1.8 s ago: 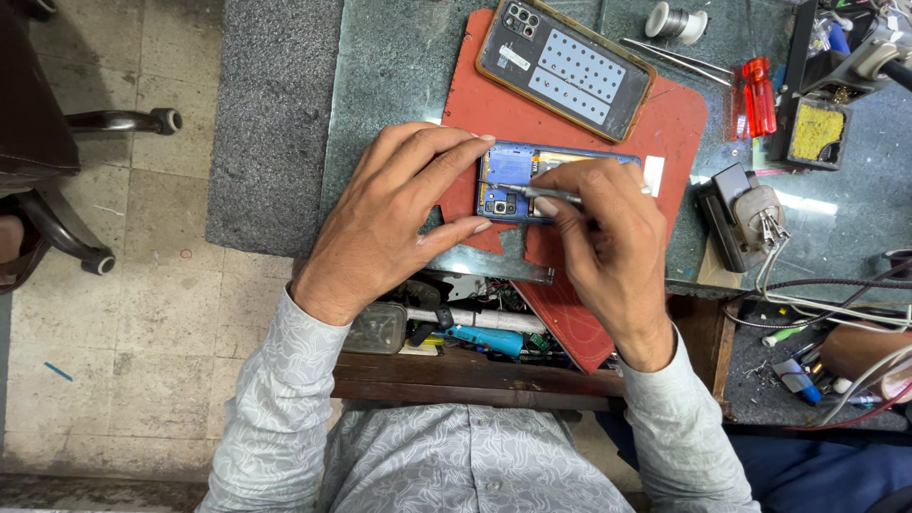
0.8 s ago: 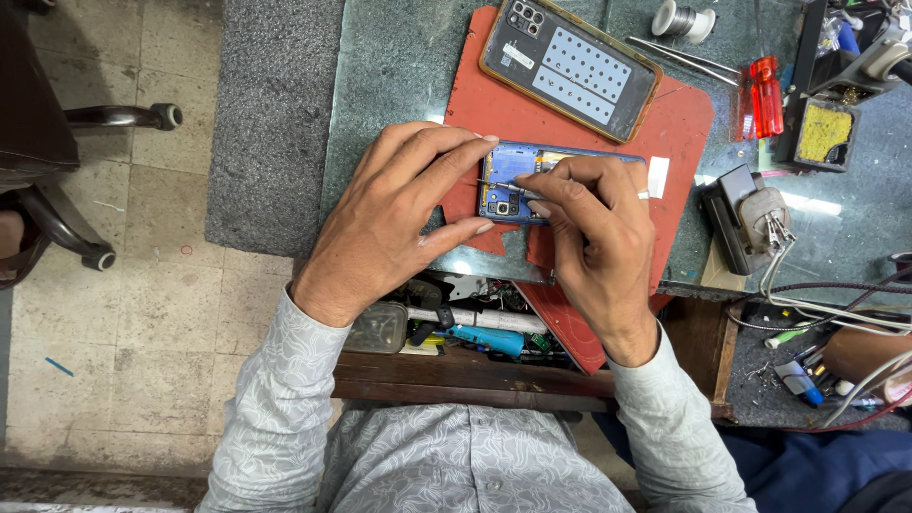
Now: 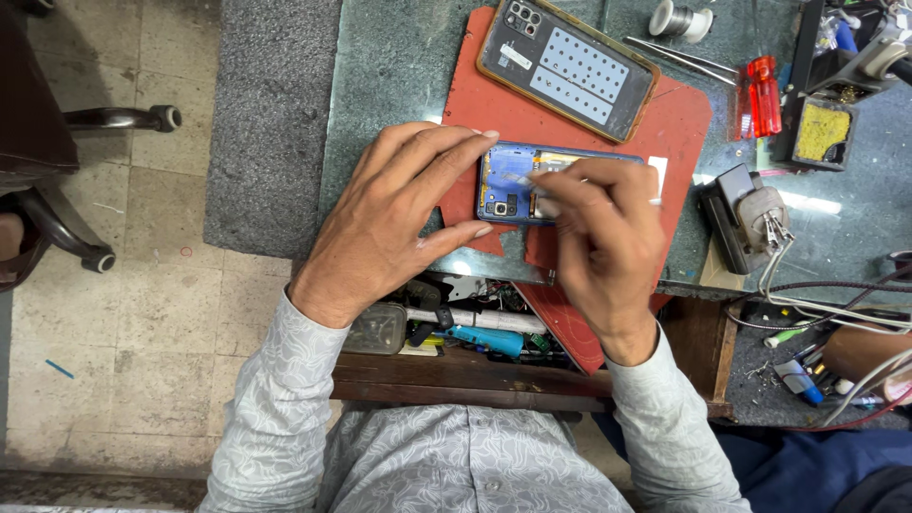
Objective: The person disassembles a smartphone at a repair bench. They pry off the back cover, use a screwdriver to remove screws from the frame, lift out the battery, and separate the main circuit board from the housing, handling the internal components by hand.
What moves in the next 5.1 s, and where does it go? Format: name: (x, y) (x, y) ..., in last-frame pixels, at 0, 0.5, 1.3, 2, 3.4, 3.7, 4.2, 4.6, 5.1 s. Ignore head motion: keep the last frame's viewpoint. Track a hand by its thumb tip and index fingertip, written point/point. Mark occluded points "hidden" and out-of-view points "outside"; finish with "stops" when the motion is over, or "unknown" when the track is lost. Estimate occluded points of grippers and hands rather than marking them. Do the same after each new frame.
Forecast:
opened blue Samsung smartphone: (547, 177) (557, 191) (551, 192) (548, 192) (549, 191) (549, 191) (548, 191) (549, 191) (536, 198)
silver precision screwdriver: (547, 182) (700, 155) (696, 165) (751, 170) (710, 197) (706, 198) (710, 199) (733, 182) (725, 150)
left hand: (484, 238)/(489, 132) (493, 250)/(488, 119) (476, 246)/(475, 116) (479, 247)/(482, 114) (484, 245)/(479, 113) (484, 243)/(478, 111) (483, 244)/(477, 111) (482, 245)/(480, 110) (480, 256)/(474, 125)
right hand: (558, 200)/(542, 178) (691, 177)/(720, 154) (678, 188)/(695, 168) (732, 184)/(742, 162) (683, 225)/(674, 174) (696, 223)/(684, 180) (699, 227)/(681, 180) (734, 194)/(732, 172) (690, 154)/(706, 139)

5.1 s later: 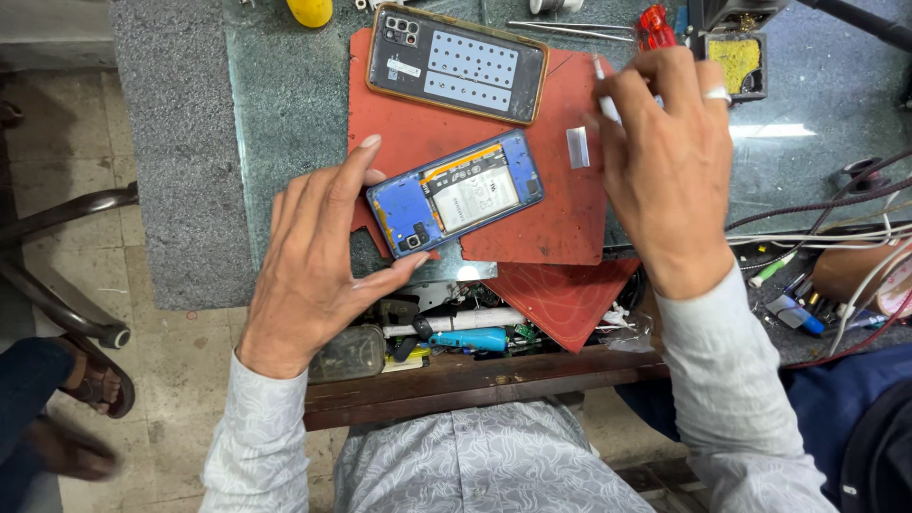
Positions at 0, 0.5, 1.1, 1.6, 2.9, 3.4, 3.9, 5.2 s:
opened blue Samsung smartphone: (456, 194) (448, 196) (458, 193) (457, 192) (457, 191) (457, 192) (464, 215) (392, 155)
silver precision screwdriver: (608, 105) (632, 107) stops
small flat metal blade: (577, 147) (559, 163) (540, 181) (539, 175) (528, 173) (553, 152) stops
left hand: (423, 261)/(369, 139) (474, 243)/(428, 132) (489, 228)/(461, 140) (490, 228)/(462, 140) (493, 228)/(461, 140) (486, 221)/(465, 135) (457, 217)/(420, 107) (424, 171)/(317, 86)
right hand: (601, 115)/(610, 96) (565, 164)/(581, 147) (546, 195)/(545, 168) (540, 189)/(546, 170) (538, 180)/(540, 171) (563, 153)/(568, 136) (519, 200)/(517, 172) (498, 231)/(488, 208)

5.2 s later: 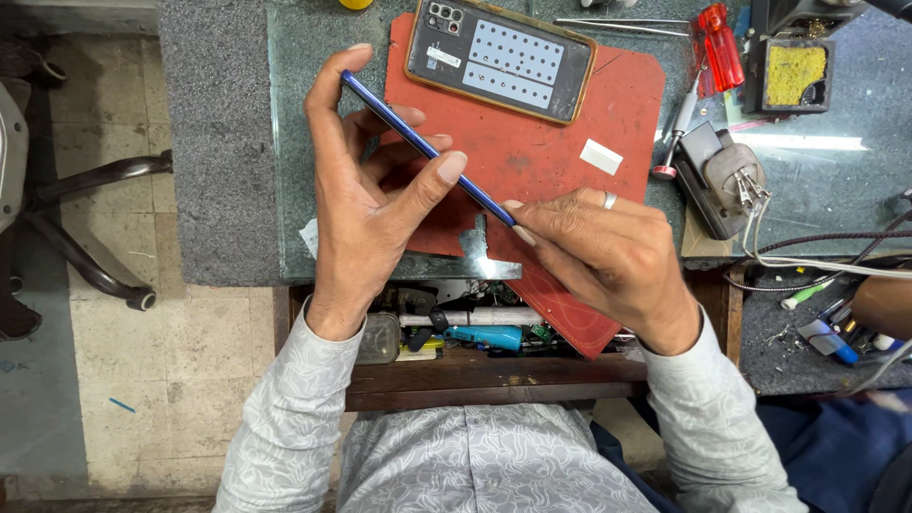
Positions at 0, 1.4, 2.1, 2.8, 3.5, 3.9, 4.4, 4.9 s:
opened blue Samsung smartphone: (428, 148) (487, 157) (509, 153) (546, 188) (436, 156) (444, 154) (451, 158) (454, 158)
left hand: (459, 166)/(357, 72) (528, 220)/(480, 78) (530, 218)/(528, 108) (537, 235)/(516, 147) (417, 166)/(336, 52) (467, 159)/(386, 75) (480, 169)/(396, 76) (484, 170)/(400, 76)
right hand: (529, 233)/(521, 209) (533, 168)/(544, 126) (582, 162)/(589, 146) (584, 173)/(563, 122) (548, 218)/(544, 201) (540, 232)/(533, 210) stops

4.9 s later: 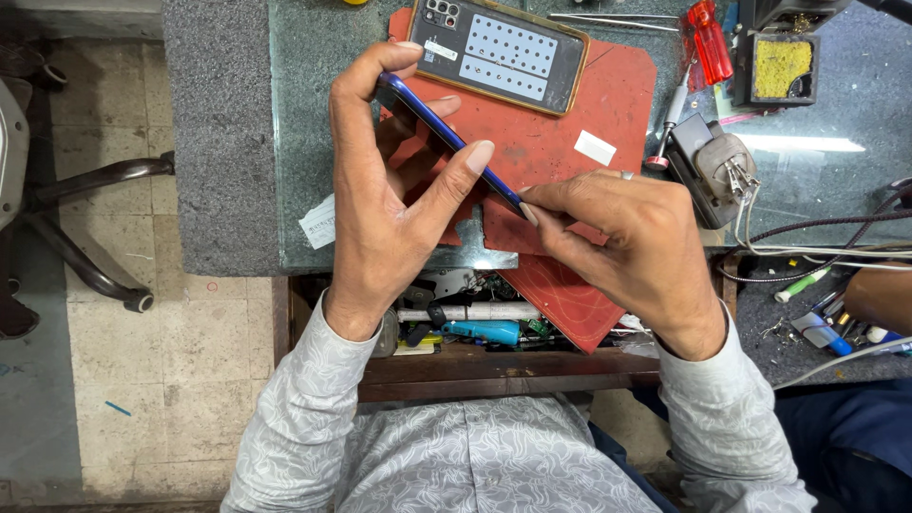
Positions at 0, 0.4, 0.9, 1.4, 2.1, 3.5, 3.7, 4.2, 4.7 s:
opened blue Samsung smartphone: (453, 145) (461, 143) (450, 129) (438, 135) (441, 138) (469, 162) (476, 172) (511, 219) (526, 232)
left hand: (483, 155)/(402, 63) (506, 149)/(414, 79) (495, 123)/(394, 55) (464, 122)/(369, 52) (465, 140)/(379, 45) (530, 206)/(493, 114) (533, 216)/(500, 129) (536, 221)/(492, 156) (552, 239)/(517, 185)
right hand: (539, 218)/(531, 196) (545, 200)/(550, 194) (547, 180)/(550, 160) (578, 56)/(581, 35) (547, 220)/(530, 189) (516, 165)/(523, 138) (526, 166)/(534, 151) (573, 253)/(564, 203) (568, 255)/(554, 186)

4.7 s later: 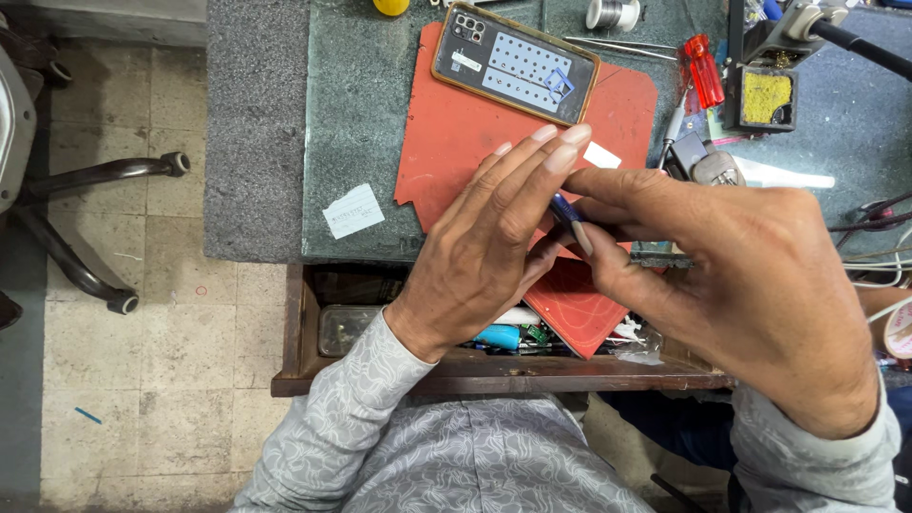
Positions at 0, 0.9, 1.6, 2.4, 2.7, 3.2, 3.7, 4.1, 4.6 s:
opened blue Samsung smartphone: (561, 214) (549, 204) (514, 172) (522, 167) (509, 171) (504, 176) (509, 178) (508, 149) (513, 76)
blue plastic phone midframe: hidden (544, 207) (507, 177) (558, 145) (676, 111) (689, 80) (677, 72) stops
small charging circuit board: hidden hidden hidden hidden (577, 176) (571, 176) (580, 179) (578, 191) (532, 177)
left hand: (567, 237)/(550, 174) (518, 246)/(559, 133) (483, 229)/(507, 111) (534, 239)/(533, 87) (487, 235)/(462, 91) (462, 227)/(472, 105) (469, 230)/(494, 119) (459, 174)/(384, 26) (443, 50)/(548, 36)
right hand: (591, 244)/(581, 179) (620, 239)/(606, 218) (563, 229)/(583, 138) (567, 226)/(599, 125) (624, 190)/(700, 106) (664, 152)/(735, 95) (624, 156)/(630, 125) (586, 159)/(567, 138) (574, 155)/(564, 128)

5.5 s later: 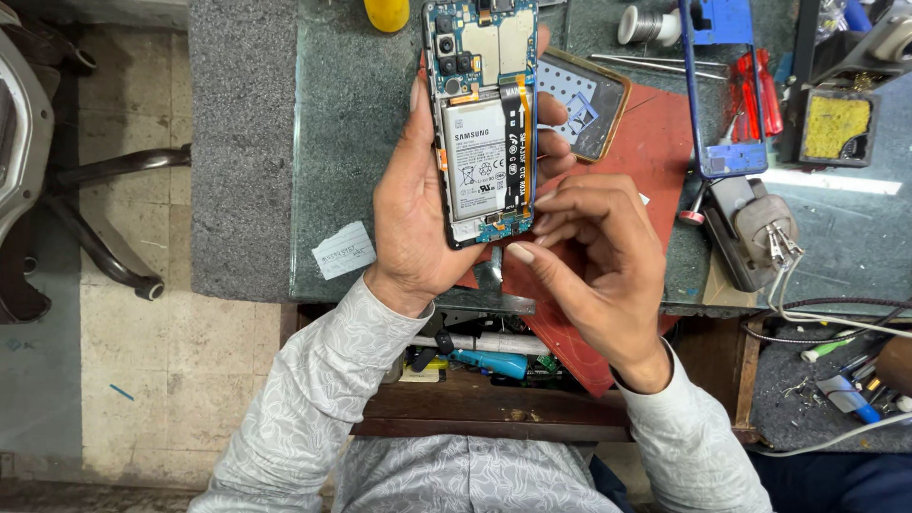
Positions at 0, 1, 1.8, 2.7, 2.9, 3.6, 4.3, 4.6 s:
opened blue Samsung smartphone: (482, 123) (504, 140) (505, 140) (509, 149) (505, 150) (496, 151) (501, 154) (505, 158)
small charging circuit board: (502, 227) (497, 242) (495, 243) (502, 246) (506, 246) (531, 246) (541, 249) (565, 252)
left hand: (403, 92)/(510, 63) (431, 109)/(540, 129) (431, 112)/(544, 128) (437, 114)/(550, 134) (431, 111)/(550, 137) (428, 108)/(533, 118) (431, 111)/(539, 126) (431, 108)/(556, 108)
right hand: (521, 249)/(549, 202) (509, 253)/(524, 232) (505, 256)/(512, 227) (499, 255)/(527, 227) (503, 259)/(522, 230) (550, 240)/(567, 227) (553, 253)/(573, 236) (566, 250)/(590, 231)

